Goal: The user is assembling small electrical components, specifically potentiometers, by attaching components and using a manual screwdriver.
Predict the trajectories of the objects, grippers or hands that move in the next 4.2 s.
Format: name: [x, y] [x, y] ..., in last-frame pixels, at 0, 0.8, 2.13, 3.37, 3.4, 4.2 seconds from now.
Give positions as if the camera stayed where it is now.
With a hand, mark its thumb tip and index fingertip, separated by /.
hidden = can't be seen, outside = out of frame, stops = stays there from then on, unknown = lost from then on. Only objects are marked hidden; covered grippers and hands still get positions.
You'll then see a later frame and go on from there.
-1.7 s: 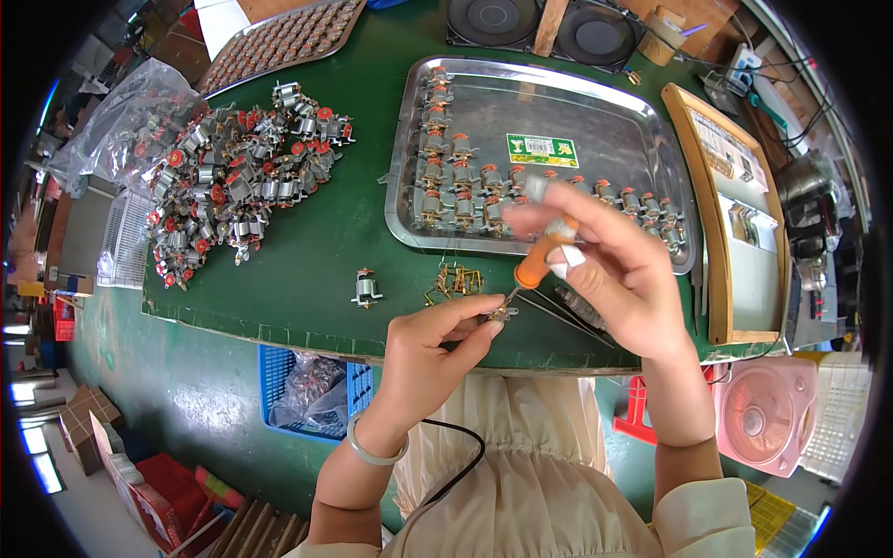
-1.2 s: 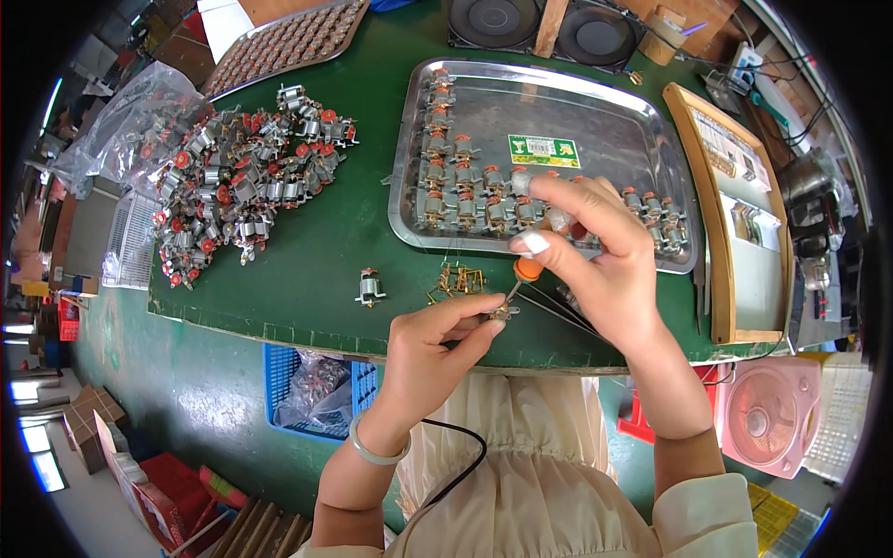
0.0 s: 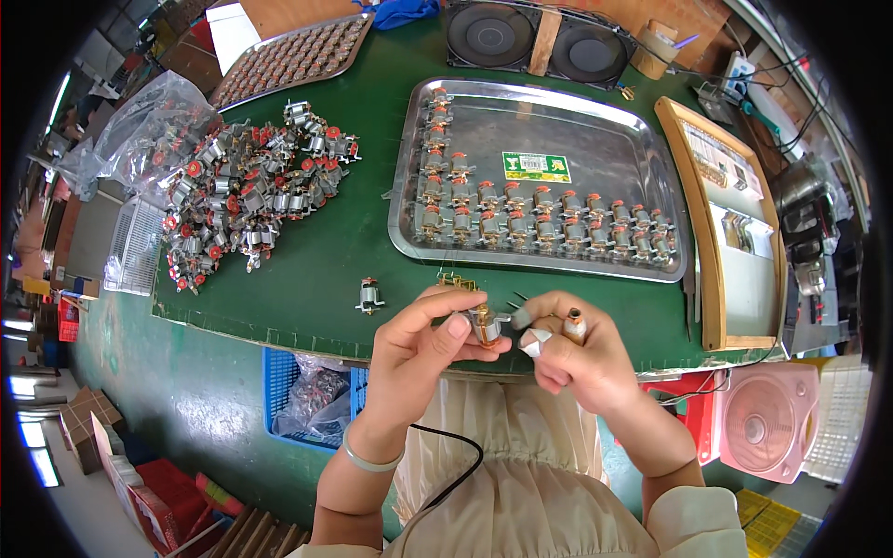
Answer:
orange-handled screwdriver: [573, 328] [599, 312] [522, 338] [565, 320] stops
metal potentiometer with red cap: [486, 326] [494, 333] [450, 281] [504, 313] stops
left hand: [461, 322]/[479, 292] [464, 321]/[490, 296] [422, 285]/[436, 268] [484, 313]/[484, 298] [483, 314]/[484, 299] [469, 311]/[473, 292]
right hand: [529, 338]/[526, 319] [564, 307]/[547, 291] [520, 341]/[527, 310] [524, 337]/[516, 321] [523, 338]/[515, 321] [515, 337]/[515, 312]

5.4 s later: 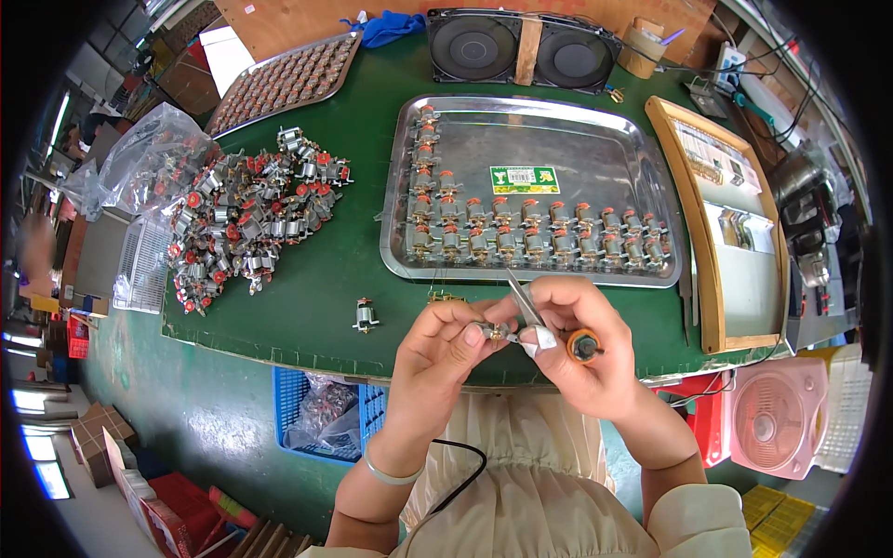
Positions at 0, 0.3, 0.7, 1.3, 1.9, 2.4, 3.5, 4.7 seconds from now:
orange-handled screwdriver: [583, 345] [591, 316] [598, 354] [572, 365] [573, 367] [563, 390] [574, 394] [548, 389]
metal potentiometer with red cap: [495, 332] [503, 334] [504, 333] [504, 334] [500, 324] [490, 317] [485, 328] [462, 316]
metal tweezers: [532, 311] [540, 316] [551, 335] [536, 343] [535, 342] [523, 346] [519, 362] [505, 357]
left hand: [473, 329]/[477, 319] [480, 329]/[489, 318] [482, 332]/[492, 320] [494, 335]/[496, 320] [485, 333]/[484, 317] [494, 345]/[476, 321] [489, 353]/[465, 325] [474, 343]/[445, 311]
right hand: [523, 343]/[526, 298] [543, 326]/[525, 289] [547, 353]/[536, 312] [535, 360]/[515, 321] [528, 363]/[535, 325] [550, 368]/[535, 339] [523, 379]/[515, 361] [520, 374]/[516, 354]

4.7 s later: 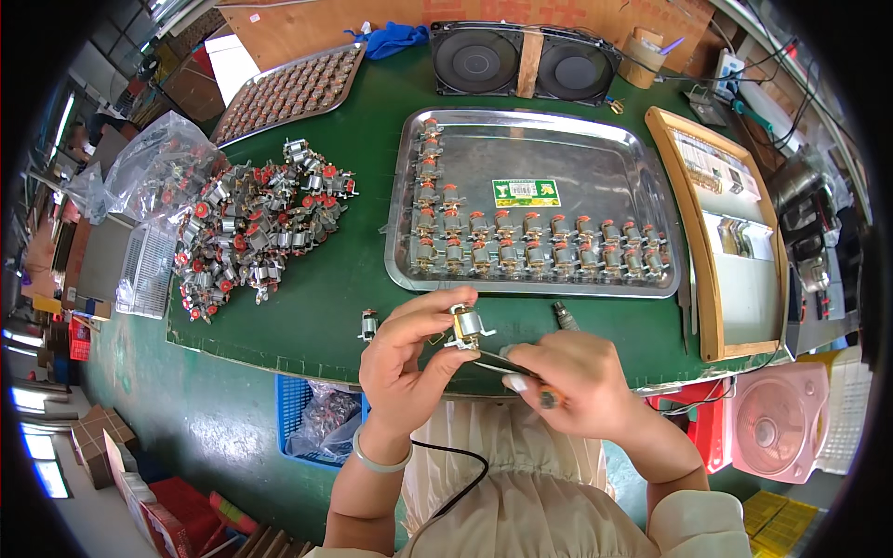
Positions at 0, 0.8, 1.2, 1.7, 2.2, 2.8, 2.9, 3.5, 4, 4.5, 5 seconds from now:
orange-handled screwdriver: [550, 398] [573, 391] [592, 351] [597, 334] [591, 318] [577, 316] [578, 314] [542, 354] [520, 181] [504, 197] [523, 191]
metal potentiometer with red cap: [467, 326] [473, 327] [473, 325] [516, 347] [520, 357] [514, 343] [513, 339] [477, 329] [494, 177] [481, 198] [478, 198]
metal tweezers: [508, 367] [543, 366] stops
gray tape-wrapped tool: [565, 318] [532, 352] [535, 339] hidden hidden hidden hidden hidden [568, 325] stops
left hand: [479, 353]/[451, 322] [484, 346]/[475, 343] [485, 347]/[467, 339] [509, 374]/[495, 334] [512, 385]/[503, 336] [502, 367]/[491, 320] [499, 363]/[487, 316] [482, 361]/[454, 305] [349, 324]/[321, 307] [338, 323]/[326, 309] [379, 345]/[379, 317]
right hand: [522, 383]/[519, 364] [546, 370]/[552, 343] [549, 358]/[551, 346] [555, 341]/[550, 324] [546, 338]/[551, 330] [540, 327]/[540, 313] [544, 328]/[539, 312] [523, 345]/[516, 324] [533, 189]/[515, 172] [515, 206]/[497, 189] [518, 207]/[508, 186]

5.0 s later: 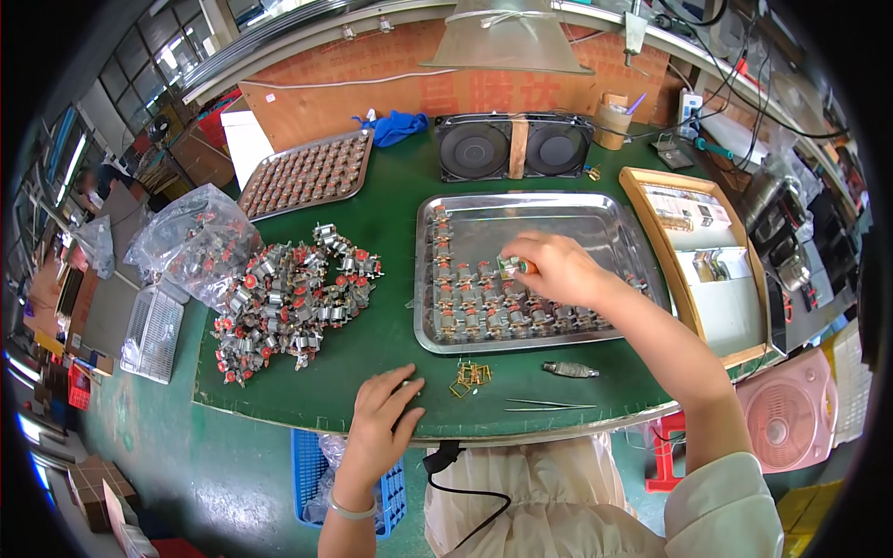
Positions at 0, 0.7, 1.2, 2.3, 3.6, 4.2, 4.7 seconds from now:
orange-handled screwdriver: [522, 265] [511, 399] [525, 388] [558, 399] [532, 363] [541, 369] [517, 398]
metal potentiometer with red cap: [403, 389] [482, 402] [507, 389] [517, 407] [467, 393] [482, 389] [447, 364]
small brass bracket: hidden hidden hidden hidden [487, 383] [480, 383] [456, 372]
left hand: [411, 404]/[412, 379] [471, 407]/[473, 387] [502, 401]/[497, 369] [505, 405]/[503, 392] [459, 398]/[456, 385] [472, 391]/[467, 377] [439, 375]/[433, 343]
right hand: [519, 279]/[509, 263] [500, 401]/[490, 385] [529, 393]/[522, 377] [537, 403]/[532, 392] [503, 385]/[492, 341] [505, 390]/[503, 346] [521, 411]/[511, 380]

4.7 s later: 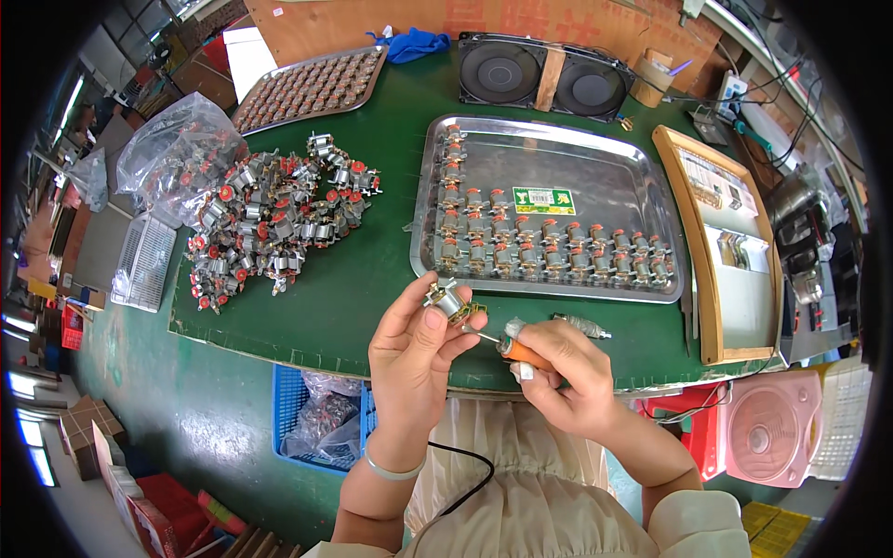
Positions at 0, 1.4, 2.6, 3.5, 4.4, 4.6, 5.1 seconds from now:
orange-handled screwdriver: [522, 352] [529, 353] [540, 293] [543, 290] [533, 286] [531, 290] [533, 295]
metal potentiometer with red cap: [445, 300] hidden [506, 346] stops
small brass bracket: [453, 311] hidden [509, 345] stops
right hand: [524, 367]/[518, 329] [553, 329]/[521, 356] [545, 293]/[542, 236] [561, 285]/[537, 230] [541, 269]/[532, 231] [537, 270]/[531, 225] [526, 286]/[537, 256]

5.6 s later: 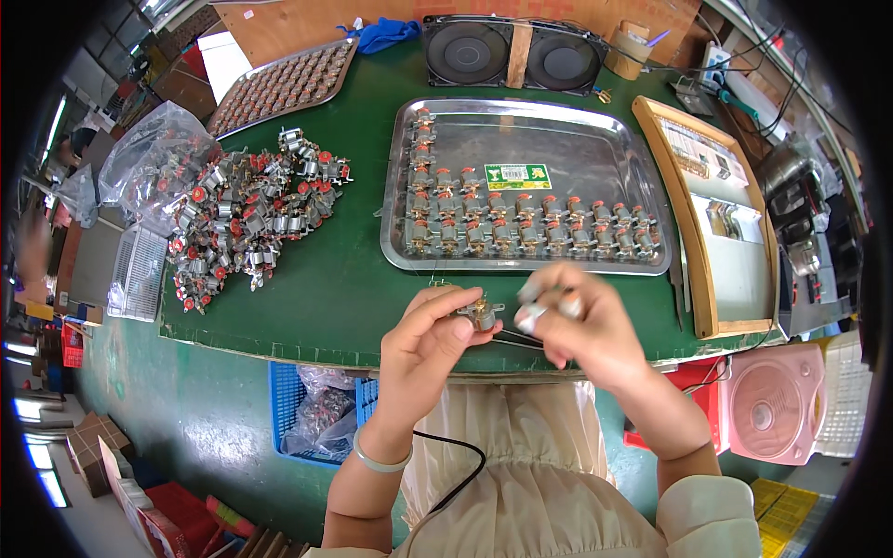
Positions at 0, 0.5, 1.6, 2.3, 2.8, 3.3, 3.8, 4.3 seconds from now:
orange-handled screwdriver: [564, 306] [582, 298] [544, 337] [534, 337] [531, 349] [564, 327] [578, 327] [564, 344]
metal potentiometer with red cap: [480, 317] [501, 325] [467, 274] [469, 280] [464, 289] [488, 314] [504, 307] [502, 304]
small brass bracket: [481, 308] [491, 324] [477, 285] [480, 290] [456, 292] [477, 304] [493, 304] [491, 301]
left hand: [468, 323]/[472, 287] [473, 311]/[498, 289] [451, 284]/[451, 250] [456, 297]/[443, 255] [435, 296]/[448, 256] [453, 301]/[465, 289] [483, 306]/[484, 293] [475, 305]/[475, 289]
right hand: [524, 310]/[529, 295] [537, 303]/[527, 295] [536, 345]/[544, 320] [554, 314]/[526, 337] [547, 325]/[522, 358] [518, 328]/[490, 326] [524, 326]/[513, 307] [514, 331]/[522, 297]

